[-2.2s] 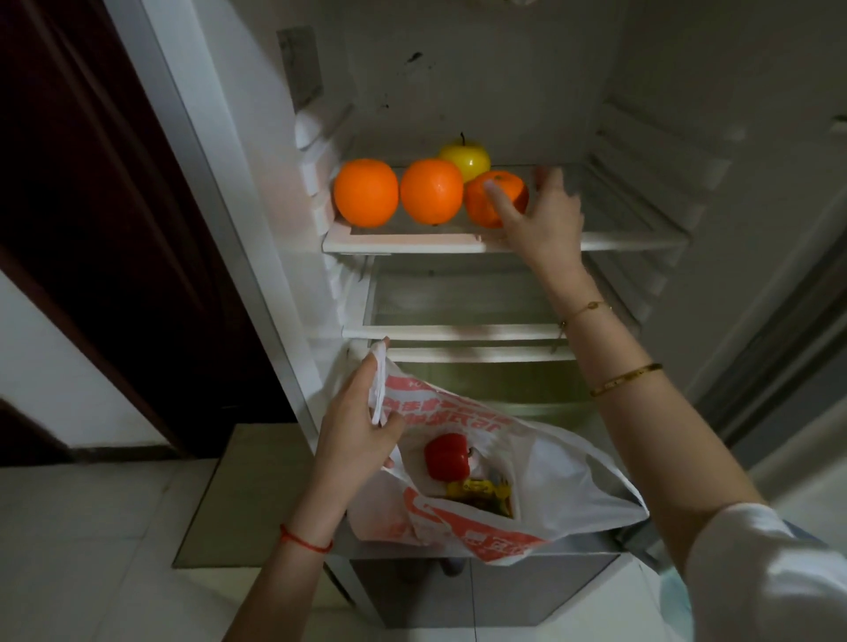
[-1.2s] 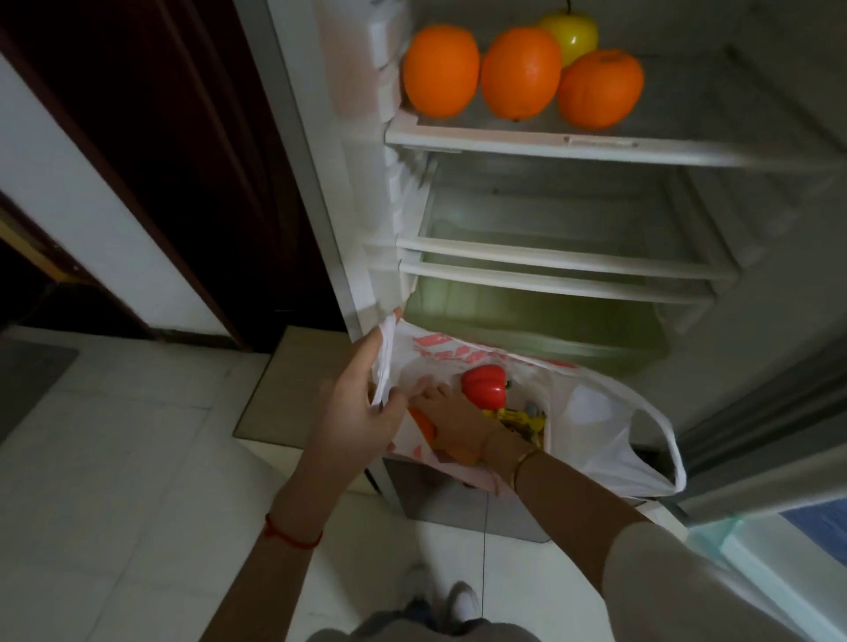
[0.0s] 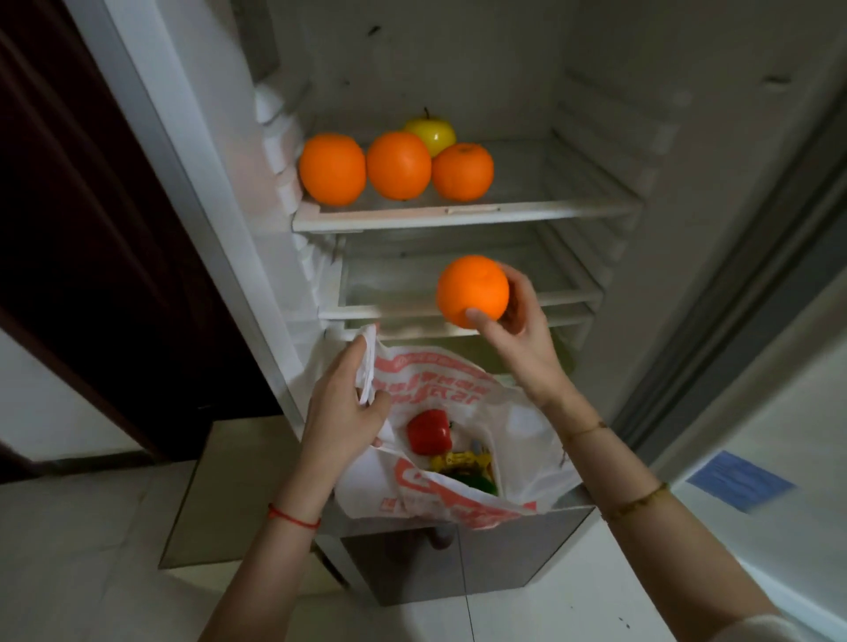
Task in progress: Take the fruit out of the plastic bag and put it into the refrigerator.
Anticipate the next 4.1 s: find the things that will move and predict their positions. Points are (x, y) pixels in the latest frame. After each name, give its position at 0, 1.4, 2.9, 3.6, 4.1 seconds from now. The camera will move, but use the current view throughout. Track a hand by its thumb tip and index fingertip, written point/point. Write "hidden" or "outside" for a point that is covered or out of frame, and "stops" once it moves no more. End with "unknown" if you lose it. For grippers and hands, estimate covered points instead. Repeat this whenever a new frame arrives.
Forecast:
white plastic bag with red print: (457, 439) (477, 434) (469, 435) (438, 440) (427, 439)
large orange: (472, 291) (527, 165) stops
red bell pepper: (429, 432) (429, 432) (419, 433) (415, 312) (368, 260)
left hand: (387, 391)/(371, 322) (395, 379)/(386, 308) (363, 435)/(359, 369) (370, 404)/(353, 337) (365, 398)/(348, 328)
right hand: (468, 315)/(489, 268) (522, 212)/(560, 194) (434, 447)/(422, 400) (403, 330)/(441, 283) (348, 269)/(383, 237)

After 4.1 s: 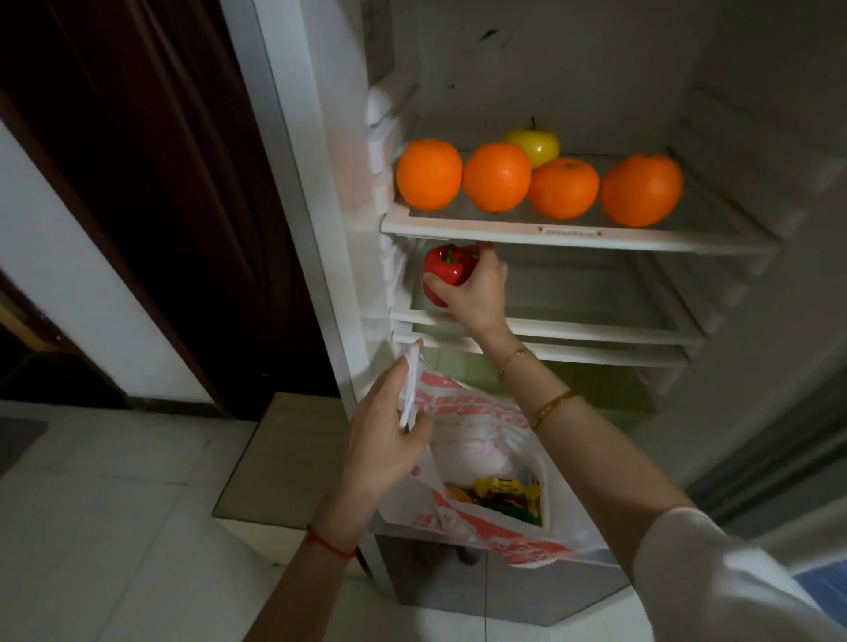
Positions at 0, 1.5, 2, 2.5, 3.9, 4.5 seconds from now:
white plastic bag with red print: (483, 470) (539, 497) (522, 506) (515, 488) (541, 501) (537, 500)
green bell pepper: (510, 510) (498, 535) (486, 448) (528, 300) (498, 278) (498, 278)
yellow-brown potato: (458, 494) (458, 494) (458, 494) (458, 494) (458, 494) (438, 507)
left hand: (425, 413)/(420, 339) (432, 474)/(434, 400) (423, 456)/(419, 377) (436, 429)/(434, 352) (423, 449)/(425, 370) (415, 471)/(413, 392)
right hand: (426, 277)/(465, 249) (496, 548)/(503, 507) (475, 466)/(491, 418) (506, 304)/(559, 263) (462, 472)/(458, 476) (430, 514)/(438, 487)

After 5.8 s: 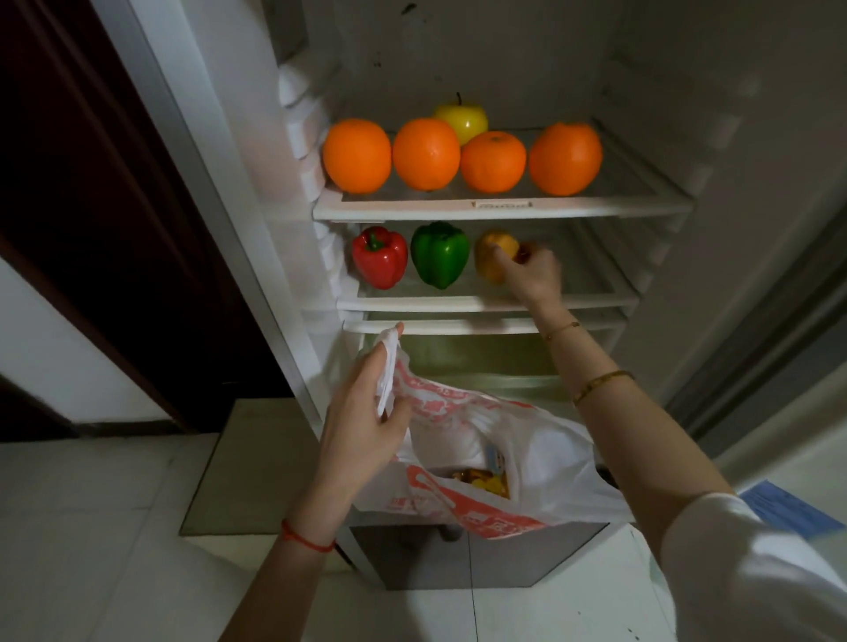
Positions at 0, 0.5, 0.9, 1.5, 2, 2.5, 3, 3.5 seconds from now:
white plastic bag with red print: (483, 457) (487, 460) (491, 490) (508, 488) (506, 491) (504, 492) (479, 494) (523, 516)
yellow and gold wrapped candies: (482, 481) (482, 481) (482, 481) (482, 481) (461, 509) (458, 468) (543, 481) (784, 543)
left hand: (406, 393)/(402, 319) (401, 408)/(393, 337) (413, 443)/(411, 368) (406, 440)/(406, 456) (416, 430)/(414, 443) (436, 420)/(439, 417) (466, 418)/(472, 420) (515, 425)/(527, 424)
right hand: (493, 245)/(502, 259) (550, 266)/(545, 278) (482, 427)/(479, 445) (480, 483)/(476, 466) (476, 480)/(475, 463) (480, 466)/(476, 474) (544, 471)/(541, 471) (781, 552)/(755, 546)

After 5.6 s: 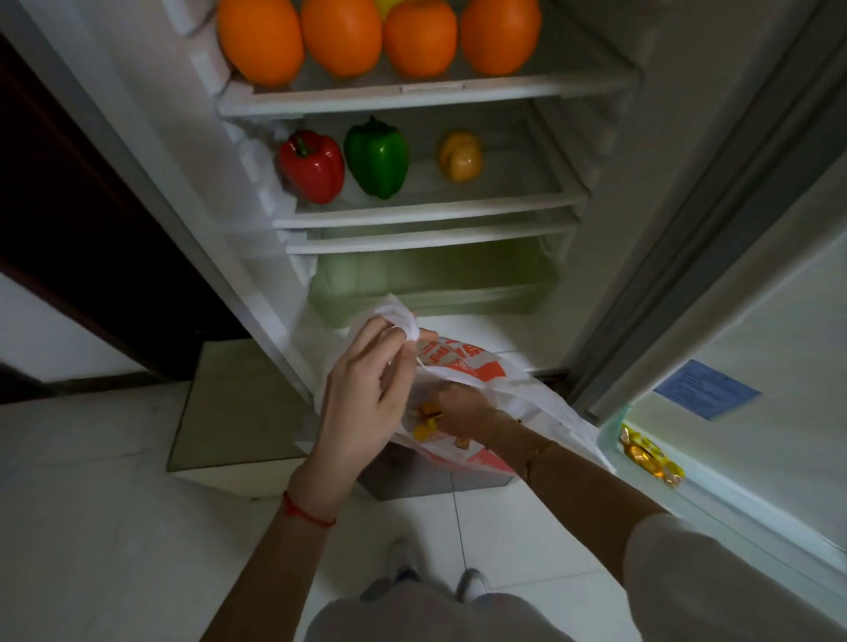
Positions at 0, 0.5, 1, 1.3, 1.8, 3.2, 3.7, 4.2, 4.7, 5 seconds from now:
white plastic bag with red print: (463, 394) (439, 374) (437, 397) (445, 408) (487, 421) (506, 428) (471, 418) (453, 392) (447, 380) (445, 375)
yellow and gold twist-wrapped candies: (426, 422) (422, 419) (433, 375) (476, 396) (631, 401) (651, 461) stops
blue and gold wrapped candies: (452, 414) (452, 414) (452, 414) (452, 414) (452, 414) (452, 414) (452, 414) (450, 424) (440, 424) (434, 422)
left hand: (407, 343)/(406, 363) (383, 323)/(395, 333) (407, 319)/(421, 333) (430, 322)/(455, 331) (477, 325)/(501, 324) (484, 333)/(497, 328) (459, 330)/(473, 331) (425, 340)/(433, 348) (413, 329)/(423, 338) (406, 324)/(417, 331)
right hand: (440, 422)/(427, 414) (429, 420)/(424, 398) (424, 378)/(429, 368) (460, 389)/(469, 377) (618, 404)/(627, 394) (668, 436)/(657, 430) (508, 432)/(490, 428) (445, 430)/(438, 403) (440, 424)/(421, 395) (441, 426)/(422, 403)

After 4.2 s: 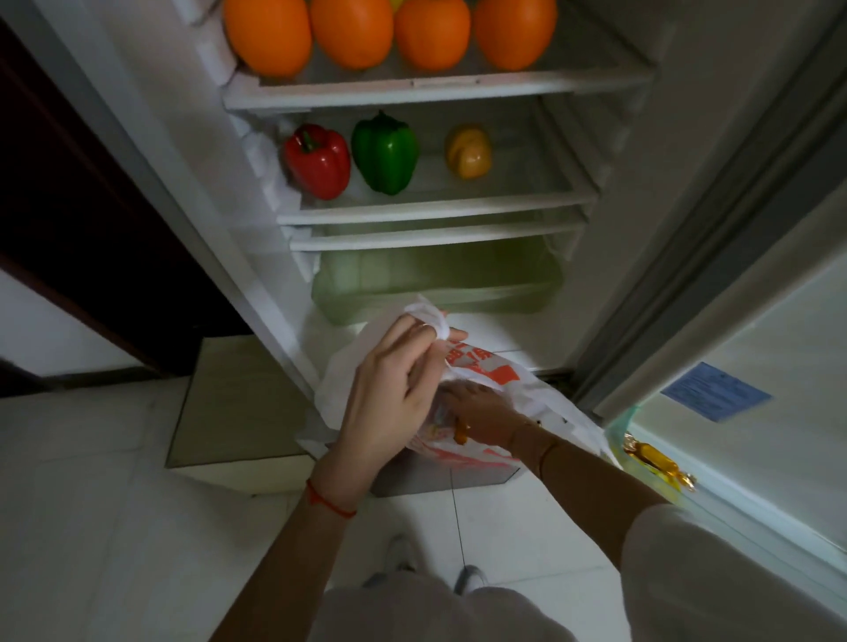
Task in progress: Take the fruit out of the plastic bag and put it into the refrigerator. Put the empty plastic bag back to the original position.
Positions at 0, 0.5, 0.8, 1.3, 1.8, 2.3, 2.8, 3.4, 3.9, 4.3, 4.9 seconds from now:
white plastic bag with red print: (463, 394) (462, 391) (461, 388) (456, 411) (492, 434) (499, 433) (509, 439) (477, 419) (369, 453) (247, 493) (210, 395)
blue and gold wrapped candies: (454, 424) (444, 424) (438, 422) (434, 379) (539, 378) (709, 448) (652, 463) stops
left hand: (435, 340)/(443, 349) (423, 330)/(432, 338) (416, 324)/(426, 331) (432, 312)/(454, 317) (518, 315)/(533, 317) (581, 332)/(582, 339) (560, 340)/(578, 358) (463, 361)/(458, 397) (201, 455)/(233, 471) outside/(25, 518) (70, 430)/(76, 449)
right hand: (449, 429)/(442, 402) (444, 423)/(425, 394) (445, 425)/(425, 402) (431, 398)/(434, 367) (535, 403)/(544, 377) (701, 465)/(723, 447) (653, 466)/(665, 459) (614, 471)/(613, 460) (387, 409)/(411, 414) (184, 399)/(204, 413) (145, 323)/(163, 324)

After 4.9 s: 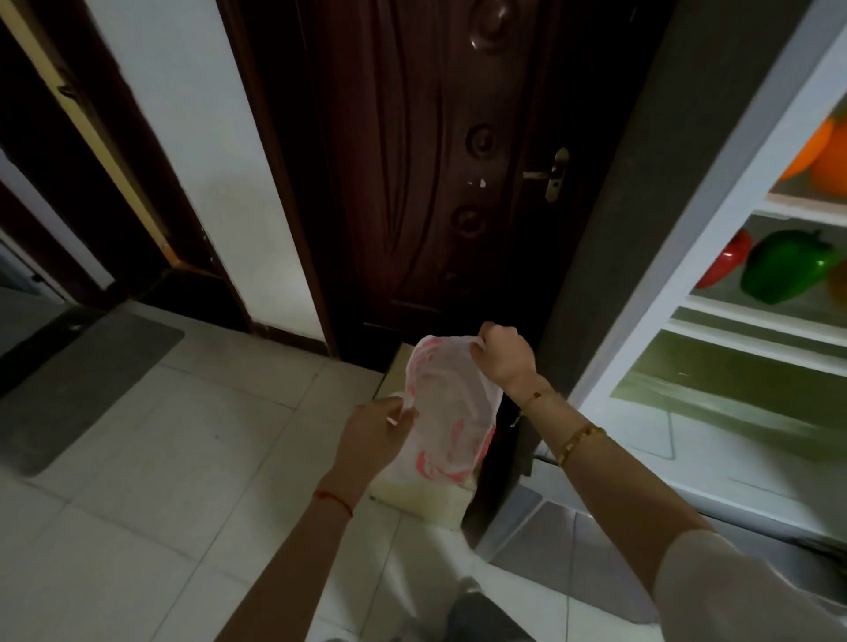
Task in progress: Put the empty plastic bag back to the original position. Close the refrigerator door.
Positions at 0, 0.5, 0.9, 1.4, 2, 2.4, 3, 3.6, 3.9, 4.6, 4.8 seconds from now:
white plastic bag with red print: (447, 410) (462, 384) (472, 404) (470, 430) stops
left hand: (415, 410)/(408, 426) (460, 379)/(455, 395) (457, 383)/(464, 380) (466, 390)/(472, 364) (529, 472)/(542, 436) outside/(723, 629) outside unknown
right hand: (476, 341)/(483, 345) (488, 341)/(492, 313) (491, 332)/(493, 310) (532, 401)/(546, 373) (681, 581)/(720, 541) outside unknown

